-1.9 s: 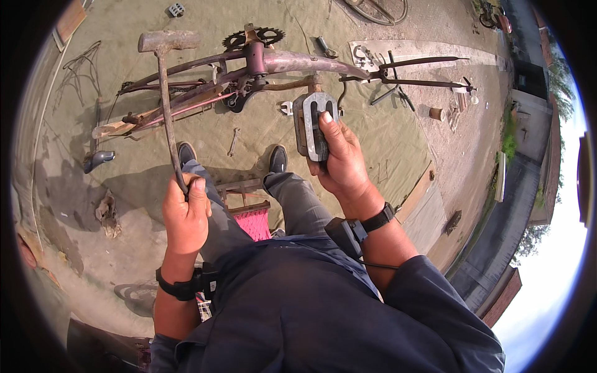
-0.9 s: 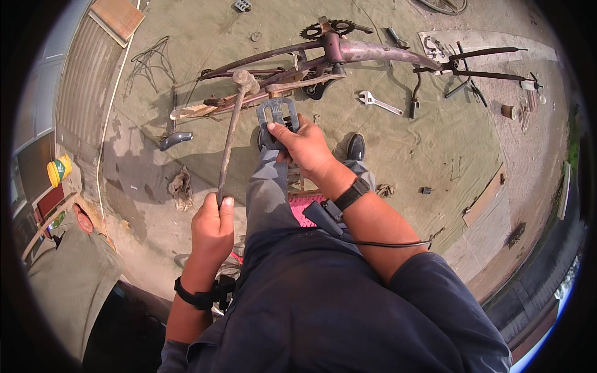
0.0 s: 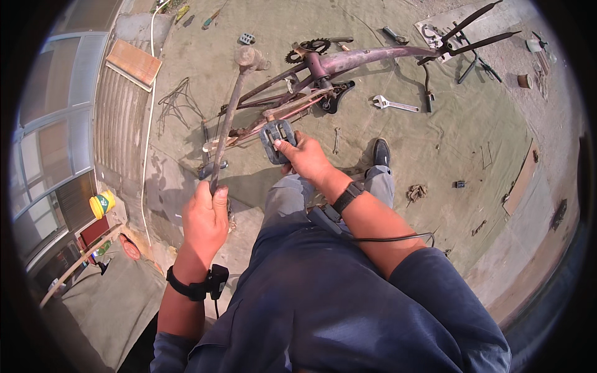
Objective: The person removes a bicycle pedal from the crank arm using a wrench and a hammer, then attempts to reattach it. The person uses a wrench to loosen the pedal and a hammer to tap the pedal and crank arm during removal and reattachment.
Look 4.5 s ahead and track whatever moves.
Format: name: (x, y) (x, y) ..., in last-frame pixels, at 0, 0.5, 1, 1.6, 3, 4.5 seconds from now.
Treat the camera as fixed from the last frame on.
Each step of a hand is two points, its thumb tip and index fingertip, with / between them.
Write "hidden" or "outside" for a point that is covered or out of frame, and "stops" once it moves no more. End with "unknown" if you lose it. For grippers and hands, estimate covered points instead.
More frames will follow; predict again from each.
long-handled metal hammer: (230, 112) (108, 99) (203, 135) (93, 96) (269, 121) (125, 90)
dark grey pedal on rusty crank arm: (277, 140) (278, 141) (281, 139) (282, 138) (307, 124) (312, 120)
left hand: (221, 190)/(216, 195) (189, 196)/(191, 200) (226, 197)/(219, 200) (190, 188)/(194, 193) (243, 190)/(230, 192) (216, 190)/(215, 188)
right hand: (275, 142)/(281, 144) (278, 138)/(277, 139) (280, 139)/(279, 138) (281, 137)/(280, 137) (309, 125)/(307, 122) (316, 122)/(312, 116)

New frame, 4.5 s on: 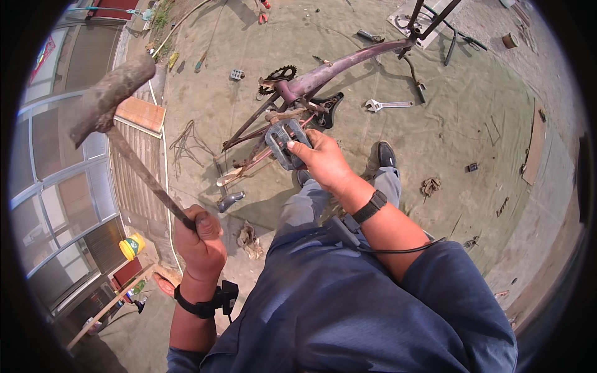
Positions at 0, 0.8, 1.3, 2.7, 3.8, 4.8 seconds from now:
long-handled metal hammer: (129, 152) (138, 147) (249, 144) (192, 138) (272, 181) (294, 189)
dark grey pedal on rusty crank arm: (287, 143) (290, 141) (289, 142) (303, 132) (317, 124) (341, 118)
left hand: (204, 213)/(206, 213) (210, 203)/(211, 205) (236, 202)/(227, 204) (215, 200)/(216, 210) (277, 226)/(275, 233) (297, 219)/(294, 225)
right hand: (289, 144)/(288, 138) (290, 141)/(290, 137) (293, 134)/(291, 131) (307, 131)/(302, 127) (327, 120)/(315, 122) (342, 133)/(357, 118)

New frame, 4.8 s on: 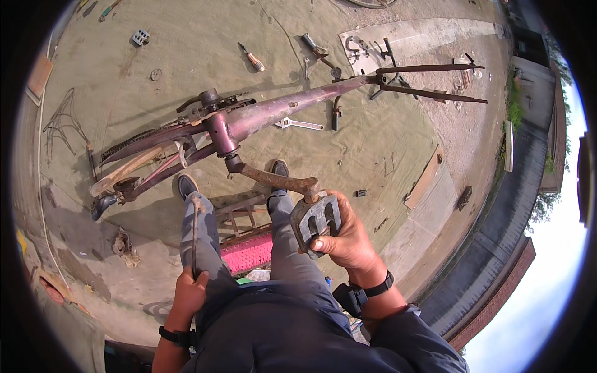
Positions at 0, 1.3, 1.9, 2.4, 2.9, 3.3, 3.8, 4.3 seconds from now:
long-handled metal hammer: (195, 233) (197, 222) (197, 212) (191, 191) (190, 190) (182, 198) (184, 211) (196, 190)
small open-ended wrench: hidden (230, 165) (230, 165) (230, 165) (230, 165) (230, 165) (229, 164) (240, 186)
left hand: (205, 273)/(201, 278) (202, 260)/(197, 252) (200, 237)/(194, 230) (187, 211)/(183, 207) (180, 208)/(179, 202) (179, 223)/(175, 215) (182, 234)/(178, 227) (188, 209)/(186, 198)
right hand: (314, 244)/(312, 196) (330, 248)/(318, 211) (358, 210)/(320, 207) (254, 189)/(256, 187) (246, 165)/(250, 164) (236, 156)/(242, 161) (230, 158)/(236, 153) (247, 156)/(249, 153)

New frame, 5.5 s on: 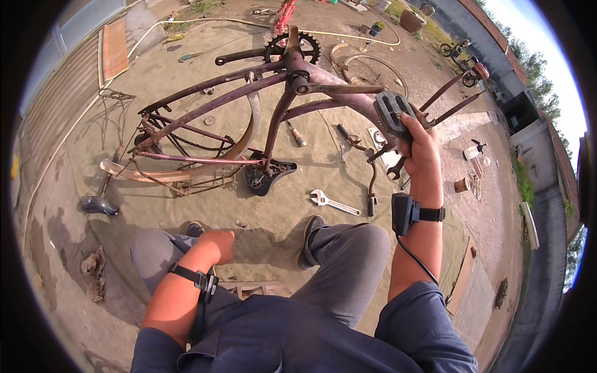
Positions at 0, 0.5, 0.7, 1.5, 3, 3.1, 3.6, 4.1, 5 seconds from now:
long-handled metal hammer: (237, 228) (239, 233) (240, 237) (246, 247) (243, 250) (243, 248) (242, 243) stops
dark grey pedal on rusty crank arm: (394, 117) (313, 159) (295, 162) (284, 167) stops
small open-ended wrench: (400, 162) (335, 183) (317, 174) (311, 185) stops
left hand: (225, 252)/(226, 244) (228, 258)/(229, 248) (233, 259)/(233, 250) (240, 261)/(238, 252) (237, 274)/(231, 262) (237, 273)/(231, 260) (234, 259)/(231, 245) (237, 261)/(233, 252) (237, 257)/(234, 247)
right hand: (403, 114)/(400, 108) (314, 165)/(320, 155) (295, 170)/(305, 160) (286, 173)/(291, 168) (286, 170)/(290, 166) (284, 169)/(287, 164) stops

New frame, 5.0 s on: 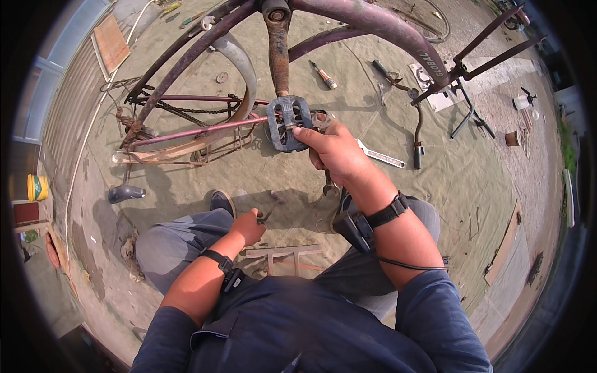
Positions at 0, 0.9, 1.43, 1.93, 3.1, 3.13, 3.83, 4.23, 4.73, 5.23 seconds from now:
small open-ended wrench: (326, 159) (325, 156) (325, 158) (354, 139) (336, 82) (333, 81) (265, 73) (268, 69) (234, 102) (261, 106)
right hand: (296, 131)/(294, 126) (295, 128)/(298, 138) (296, 129)/(297, 136) (346, 94)/(336, 101) (356, 55)/(339, 68) (347, 58)/(335, 68) (261, 85)/(266, 70) (263, 82)/(271, 71) (244, 109)/(239, 98) (272, 110)/(272, 104)

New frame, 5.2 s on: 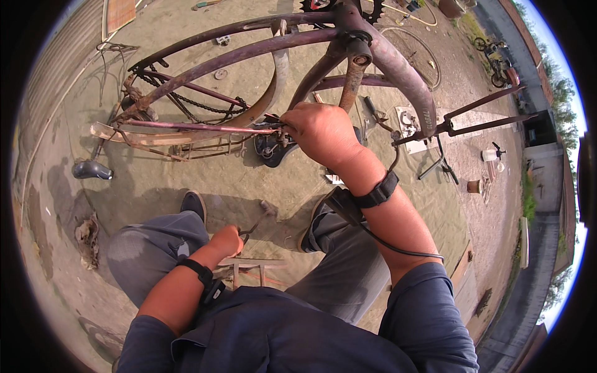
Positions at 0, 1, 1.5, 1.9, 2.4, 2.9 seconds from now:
long-handled metal hammer: (257, 223) (236, 148) (241, 176) (244, 161) (236, 166) (228, 170)
dark grey pedal on rusty crank arm: (314, 152) (314, 152) (314, 152) (314, 152) (329, 151) (312, 151)
small open-ended wrench: (280, 122) (283, 120) (279, 118) (294, 119) (287, 121) (268, 121)
left hand: (237, 241)/(236, 235) (233, 146)/(223, 141) (258, 120)/(254, 113) (253, 114)/(257, 113) (241, 117)/(246, 117) (229, 118)/(234, 119)
right hand: (291, 129)/(291, 124) (291, 124)/(291, 118) (291, 124)/(290, 118) (349, 118)/(352, 108) (334, 128)/(322, 123) (316, 128)/(303, 127)

